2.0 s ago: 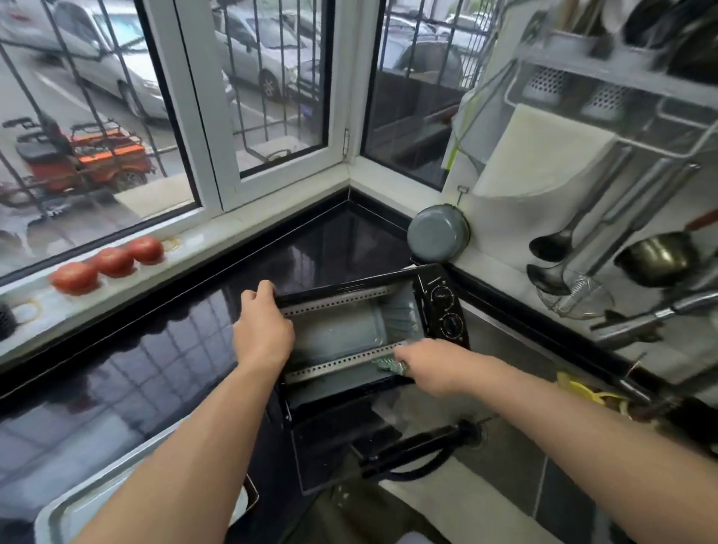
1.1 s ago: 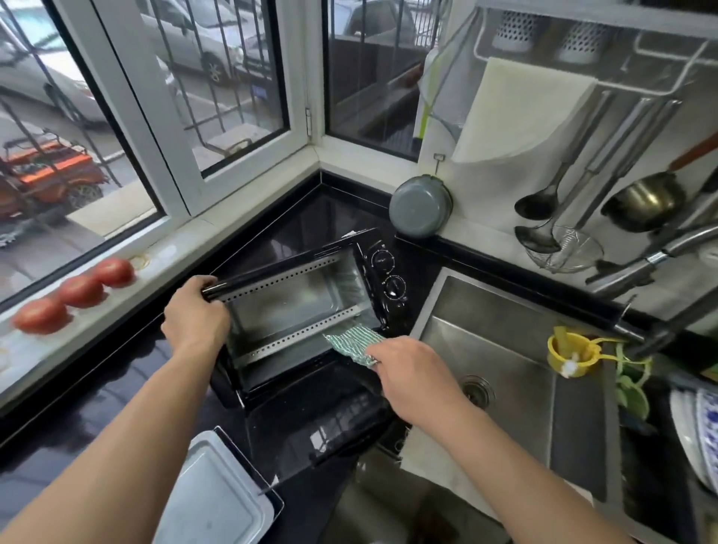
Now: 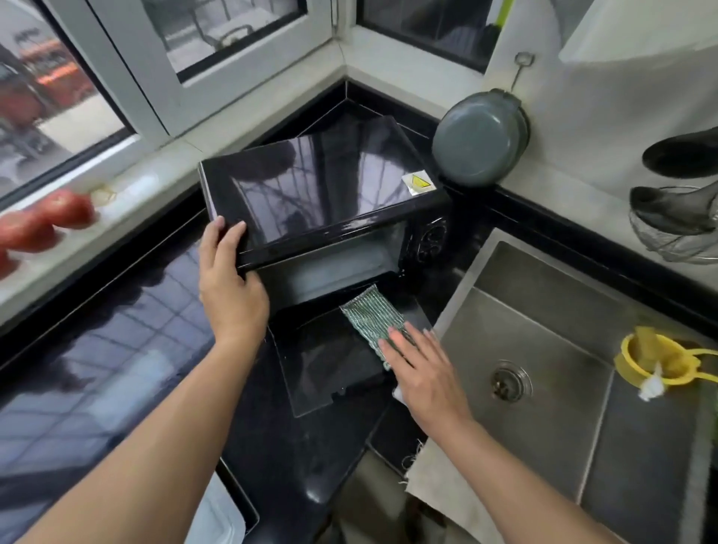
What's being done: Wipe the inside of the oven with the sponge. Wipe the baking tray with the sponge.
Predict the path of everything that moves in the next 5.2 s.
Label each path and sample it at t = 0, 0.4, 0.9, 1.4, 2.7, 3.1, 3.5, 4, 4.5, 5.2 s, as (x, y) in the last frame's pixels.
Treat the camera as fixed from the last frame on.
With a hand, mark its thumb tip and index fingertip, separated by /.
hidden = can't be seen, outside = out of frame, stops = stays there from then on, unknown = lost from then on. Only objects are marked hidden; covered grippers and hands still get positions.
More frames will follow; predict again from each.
green striped sponge: (376, 321) (378, 326) (379, 319) (338, 477) (533, 448) (661, 387) (597, 340) outside (644, 332) (583, 286)
gray baking tray: (213, 518) (213, 518) (213, 518) (213, 518) (508, 434) (635, 457) (602, 416) (568, 351) (624, 369) (605, 413)
left hand: (241, 276)/(240, 229) (244, 280)/(241, 231) (262, 462)/(254, 412) outside (435, 460)/(457, 429) (577, 419)/(615, 420) (529, 360)/(557, 360) (537, 317)/(553, 312) (567, 323)/(601, 327) (582, 374)/(574, 330)
right hand: (402, 389)/(386, 341) (401, 383)/(389, 345) (416, 351)/(393, 328) (362, 429)/(342, 449) (490, 492)/(474, 447) (640, 441)/(601, 393) (571, 381)/(553, 337) outside (610, 393)/(592, 320) (617, 298)/(566, 261)

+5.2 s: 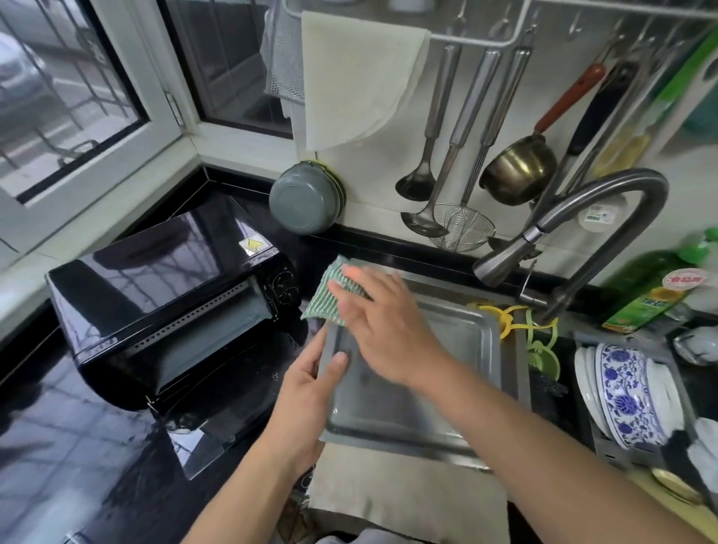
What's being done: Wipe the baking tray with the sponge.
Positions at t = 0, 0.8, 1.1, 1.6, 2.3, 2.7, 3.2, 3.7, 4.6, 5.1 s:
green striped sponge: (334, 294) (395, 321) (383, 317) (429, 313) (427, 342) (448, 323) (399, 395) (394, 401) (436, 358) (443, 352)
gray baking tray: (412, 376) (385, 376) (380, 374) (362, 357) (356, 337) (364, 349) (363, 321) (360, 330) (373, 346) (381, 349)
left hand: (352, 353)/(353, 324) (325, 372)/(334, 322) (321, 375)/(338, 318) (305, 373)/(306, 316) (311, 365)/(305, 309) (332, 360)/(345, 351) (328, 349)/(350, 350) (327, 360)/(344, 357) (338, 368)/(351, 365) (342, 370)/(357, 367)
right hand: (342, 297)/(331, 279) (391, 317)/(408, 324) (381, 313)/(397, 318) (432, 306)/(436, 318) (431, 338)/(430, 348) (446, 318)/(445, 317) (398, 393)/(397, 393) (393, 404)/(389, 402) (434, 361)/(429, 362) (439, 358)/(436, 358)

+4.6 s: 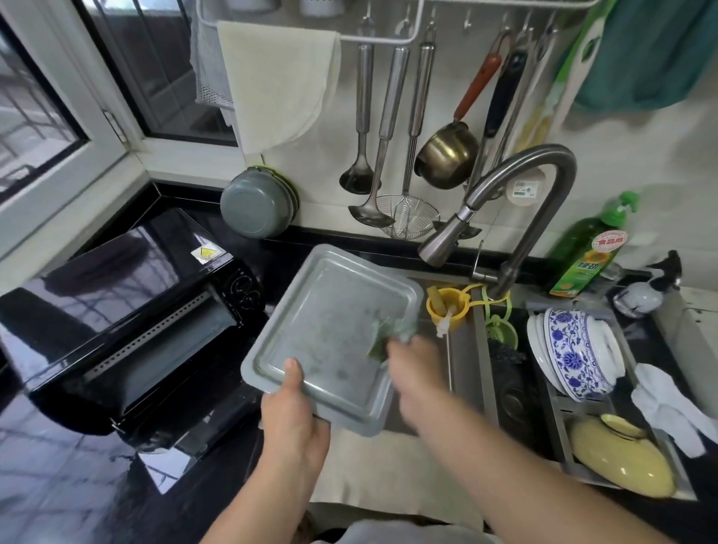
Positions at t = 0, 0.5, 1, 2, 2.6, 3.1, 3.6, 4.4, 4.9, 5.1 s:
green striped sponge: (392, 339) (397, 332) (422, 314) (359, 361) (323, 356) (373, 313) (361, 356) (329, 405) (353, 346) (325, 379)
gray baking tray: (334, 337) (342, 338) (342, 356) (337, 375) (367, 378) (346, 378) (338, 358) (341, 342) (350, 344) (370, 350)
left hand: (297, 360)/(310, 355) (301, 361)/(316, 356) (300, 374)/(316, 368) (270, 367)/(309, 359) (274, 348)/(316, 345) (269, 348)/(317, 342) (251, 336)/(299, 331) (251, 345)/(297, 340) (268, 341)/(319, 336) (264, 338)/(338, 337)
right hand: (389, 341)/(385, 344) (394, 338)/(393, 339) (424, 307)/(425, 316) (359, 360)/(357, 325) (307, 397)/(292, 363) (365, 338)/(352, 303) (353, 382)/(335, 350) (323, 468)/(307, 410) (343, 389)/(335, 341) (312, 447)/(299, 379)

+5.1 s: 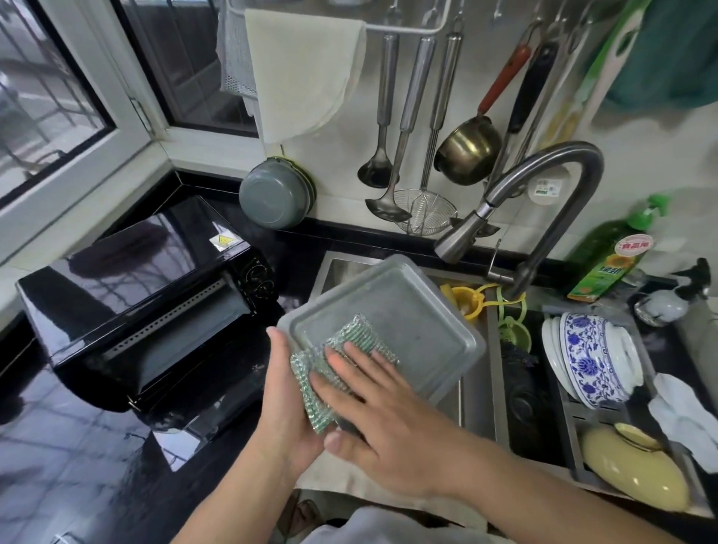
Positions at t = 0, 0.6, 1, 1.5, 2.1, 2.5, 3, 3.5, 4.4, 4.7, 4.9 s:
green striped sponge: (337, 368) (333, 309) (418, 334) (416, 317) (308, 335) (311, 348) (435, 302) (437, 323) (431, 296) (380, 332) (402, 310)
gray baking tray: (381, 342) (401, 384) (327, 350) (345, 360) (384, 355) (363, 332) (347, 339) (353, 349) (376, 375) (382, 389) (380, 385)
left hand: (278, 324)/(350, 329) (357, 401)/(366, 359) (287, 383)/(295, 324) (306, 385)/(320, 329) (334, 358)/(359, 343) (262, 311)/(328, 319) (267, 322)/(306, 324) (286, 326)/(312, 331) (307, 341)/(329, 341) (322, 341)/(342, 346) (320, 332)/(341, 339)
right hand: (321, 433)/(311, 366) (333, 351)/(315, 302) (416, 363)/(418, 320) (410, 339)/(412, 303) (295, 371)/(283, 332) (280, 409)/(272, 340) (457, 347)/(420, 301) (456, 341)/(429, 327) (444, 311)/(441, 295) (400, 345)/(381, 326) (411, 329)/(401, 309)

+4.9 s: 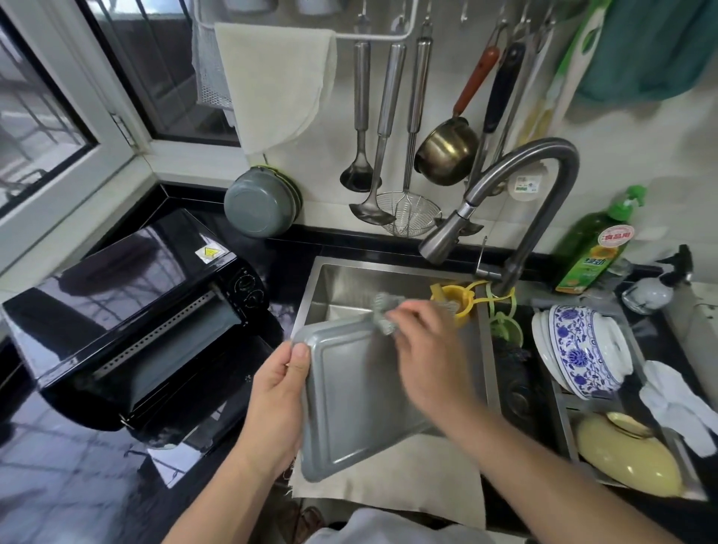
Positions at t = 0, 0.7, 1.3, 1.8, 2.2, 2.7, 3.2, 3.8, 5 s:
green striped sponge: (388, 313) (338, 352) (338, 393) (356, 355) (380, 308) (369, 383) (388, 368) (444, 344) (401, 323)
gray baking tray: (368, 390) (368, 335) (330, 336) (326, 319) (336, 308) (337, 302) (337, 314) (338, 346) (374, 391)
left hand: (306, 340)/(328, 346) (290, 321)/(326, 309) (273, 321)/(296, 320) (258, 325)/(276, 307) (262, 335)/(282, 318) (262, 328)/(274, 312) (260, 323)/(273, 307) (256, 313)/(275, 307) (316, 329)/(335, 346)
right hand: (397, 332)/(387, 313) (321, 399)/(326, 350) (338, 448)/(327, 391) (352, 406)/(347, 348) (395, 328)/(385, 294) (361, 390)/(355, 382) (378, 370)/(368, 361) (443, 351)/(429, 347) (419, 335)/(410, 313)

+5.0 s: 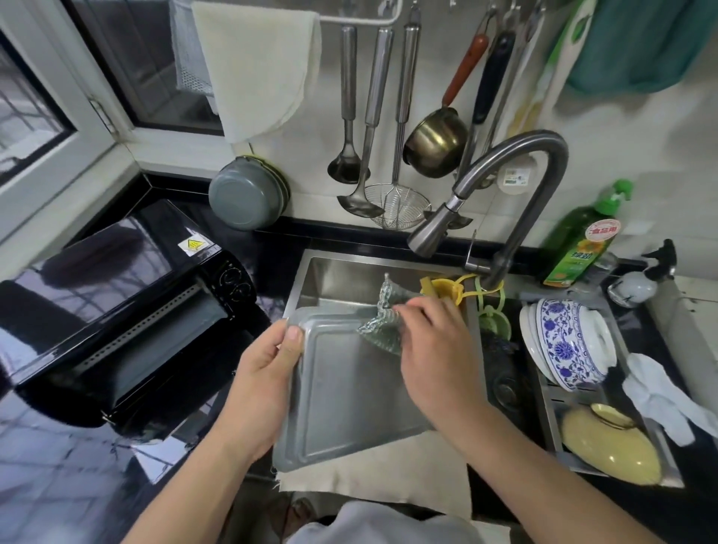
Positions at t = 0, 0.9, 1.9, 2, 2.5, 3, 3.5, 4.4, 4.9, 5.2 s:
green striped sponge: (387, 317) (403, 276) (289, 310) (363, 264) (399, 272) (399, 271) (392, 292) (299, 355) (306, 316) (315, 343)
gray baking tray: (359, 387) (349, 350) (390, 350) (350, 355) (363, 373) (319, 326) (324, 326) (333, 319) (373, 329) (360, 328)
left hand: (300, 324)/(320, 342) (271, 313)/(296, 306) (289, 325)/(306, 315) (259, 322)/(284, 309) (269, 314)/(296, 316) (247, 308)/(258, 296) (245, 329)/(263, 319) (256, 327)/(306, 325) (280, 327)/(332, 313) (252, 319)/(315, 306)
right hand: (406, 330)/(396, 308) (395, 308)/(394, 277) (291, 369)/(291, 308) (349, 311)/(361, 256) (395, 270)/(400, 237) (371, 319)/(391, 264) (364, 339)/(375, 287) (310, 425)/(297, 365) (305, 382)/(305, 334) (314, 408)/(315, 357)

